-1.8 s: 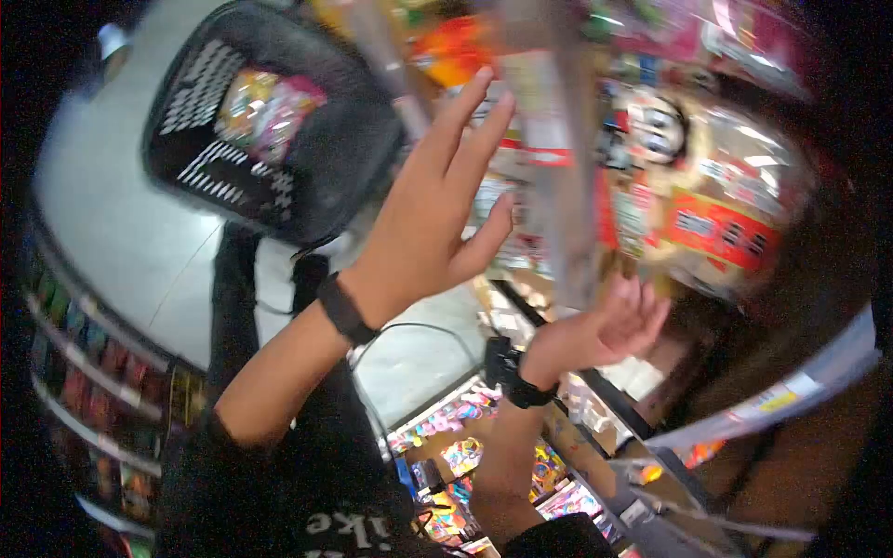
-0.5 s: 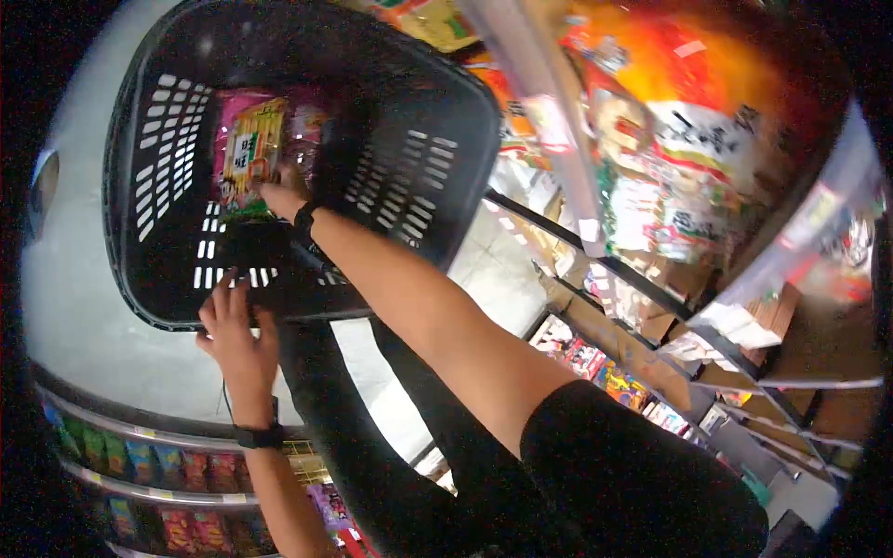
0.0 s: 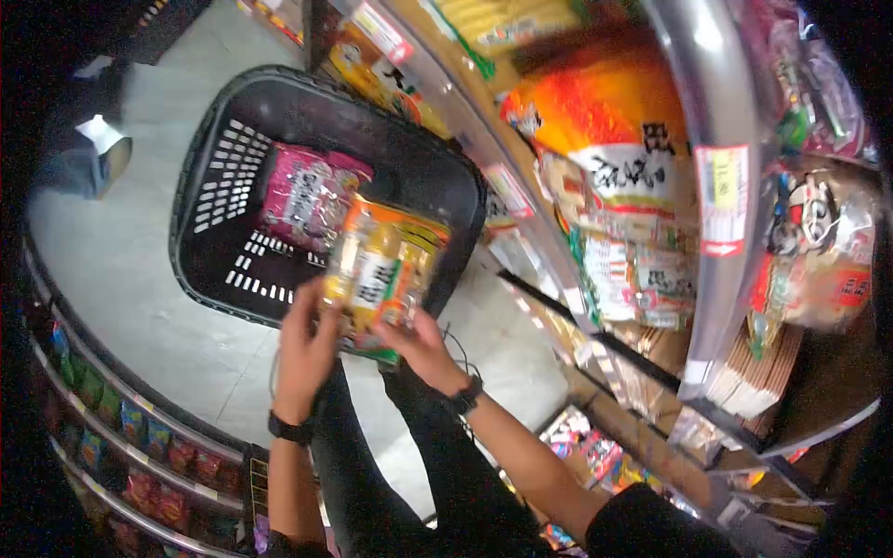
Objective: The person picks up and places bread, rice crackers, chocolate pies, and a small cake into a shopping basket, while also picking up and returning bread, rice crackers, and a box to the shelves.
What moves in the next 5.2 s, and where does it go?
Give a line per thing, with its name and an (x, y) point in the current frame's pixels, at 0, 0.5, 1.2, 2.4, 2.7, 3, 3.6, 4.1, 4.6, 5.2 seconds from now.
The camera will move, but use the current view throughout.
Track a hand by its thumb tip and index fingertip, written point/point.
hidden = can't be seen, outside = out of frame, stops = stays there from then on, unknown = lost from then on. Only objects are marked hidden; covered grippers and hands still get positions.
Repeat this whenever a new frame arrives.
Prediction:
yellow rice cracker pack: (382, 273) (398, 229) (338, 205) (723, 522) (725, 546) (749, 552) hidden hidden hidden hidden
left hand: (335, 302)/(331, 286) (360, 275)/(356, 252) (303, 260)/(299, 229) (712, 548)/(720, 532) outside/(720, 548) outside/(745, 549) unknown
right hand: (379, 329)/(375, 310) (417, 284)/(424, 254) (368, 277)/(378, 242) (711, 521)/(717, 507) (704, 540)/(708, 524) (727, 547)/(730, 535) unknown

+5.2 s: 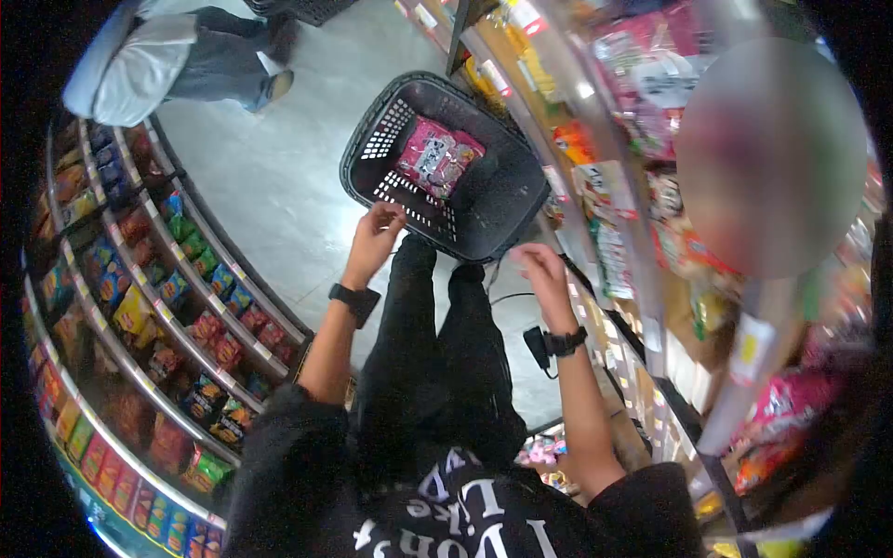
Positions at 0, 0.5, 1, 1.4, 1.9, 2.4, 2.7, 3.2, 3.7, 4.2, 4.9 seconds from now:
pink rice cracker bag: (438, 156) (437, 156) (437, 155) (447, 227) (584, 399) (745, 501) (772, 450) (778, 409) (805, 436) stops
left hand: (403, 218)/(402, 213) (431, 224)/(428, 210) (441, 228)/(436, 217) (404, 232)/(381, 205) (485, 339)/(505, 303) (707, 511)/(766, 486) (791, 451)/(827, 439) (786, 416)/(825, 391) unknown
right hand: (519, 255)/(519, 249) (445, 169)/(448, 168) (445, 171)/(451, 171) (479, 264)/(499, 245) (598, 468)/(628, 459) (728, 506)/(745, 492) (773, 449)/(782, 438) (778, 418)/(784, 407) (772, 495)/(789, 506) unknown

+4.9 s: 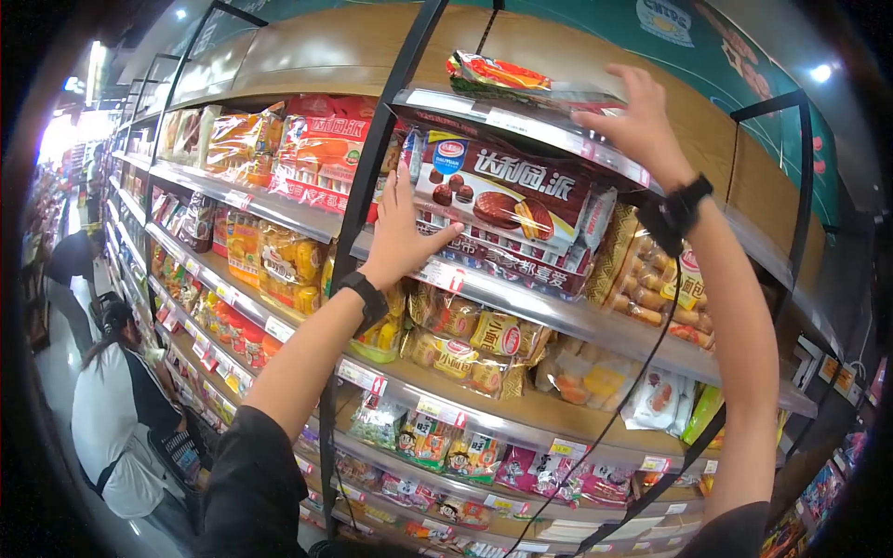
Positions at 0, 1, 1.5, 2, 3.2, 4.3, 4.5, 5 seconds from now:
dark red chocolate pie box: (505, 193) (505, 191) (506, 191) (465, 268) (376, 544) outside outside outside
left hand: (456, 230)/(402, 165) (453, 234)/(400, 171) (452, 234)/(386, 174) (429, 266)/(398, 219) outside/(300, 533) outside outside outside
right hand: (586, 111)/(613, 69) (607, 136)/(632, 148) (575, 219)/(598, 206) (567, 316)/(600, 258) (469, 548)/(460, 530) outside/(396, 546) outside outside

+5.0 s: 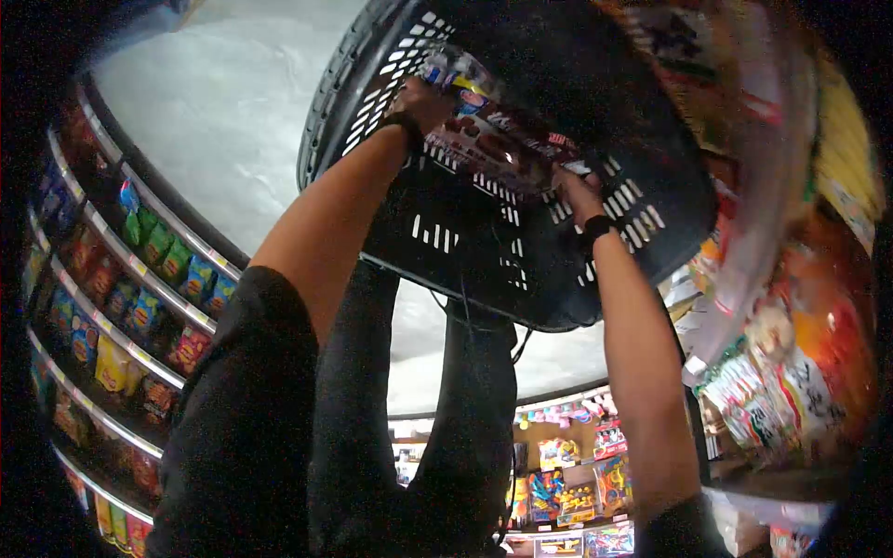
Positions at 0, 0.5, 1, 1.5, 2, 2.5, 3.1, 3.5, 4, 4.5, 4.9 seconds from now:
dark red chocolate pie box: (500, 128) (500, 111) (497, 102) stops
clear bag of small cakes with yellow label: hidden hidden hidden hidden hidden hidden hidden hidden outside outside (493, 283)
left hand: (453, 104)/(451, 94) (482, 136)/(486, 129) (132, 330)/(160, 297) outside/(217, 512) unknown
right hand: (553, 166)/(560, 168) (560, 167)/(558, 166) (478, 510)/(497, 458) (479, 482)/(489, 464) (648, 550)/(654, 545) unknown

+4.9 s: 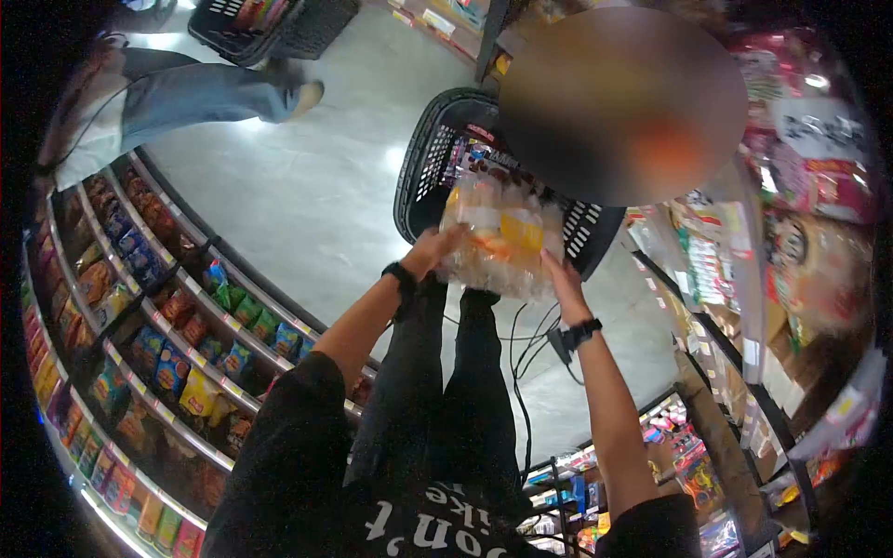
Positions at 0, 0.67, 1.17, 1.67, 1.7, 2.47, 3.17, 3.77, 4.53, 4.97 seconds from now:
clear bag of small cakes with yellow label: (502, 234) (482, 175) stops
white pastry bag: hidden hidden hidden hidden hidden hidden hidden hidden (532, 267) (489, 182)
left hand: (463, 226)/(464, 238) (454, 178)/(447, 171) (452, 244)/(451, 243) (756, 401)/(768, 394) (793, 468)/(800, 456) unknown
right hand: (546, 252)/(546, 252) (510, 191)/(519, 184) (554, 325)/(551, 315) (742, 481)/(738, 474) (759, 502)/(757, 496) unknown

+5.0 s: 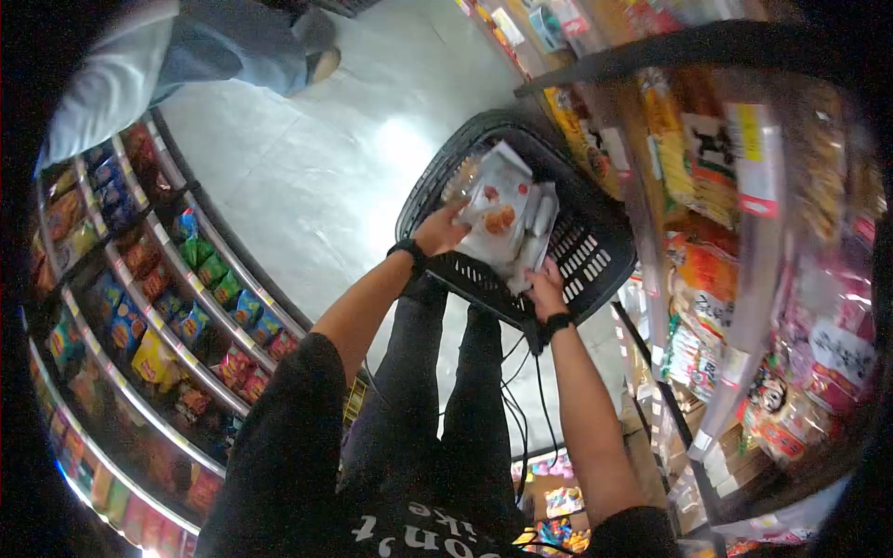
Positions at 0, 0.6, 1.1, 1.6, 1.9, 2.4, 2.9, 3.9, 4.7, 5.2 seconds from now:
left hand: (465, 223)/(465, 195) (433, 257)/(429, 245) (378, 355)/(387, 337) (588, 485)/(581, 476) (611, 514)/(609, 500) outside outside unknown
right hand: (525, 268)/(535, 253) (517, 303)/(520, 293) (557, 440)/(559, 431) (534, 469)/(531, 466) (507, 470)/(503, 465) (626, 554)/(628, 550) outside outside outside outside/(644, 557)

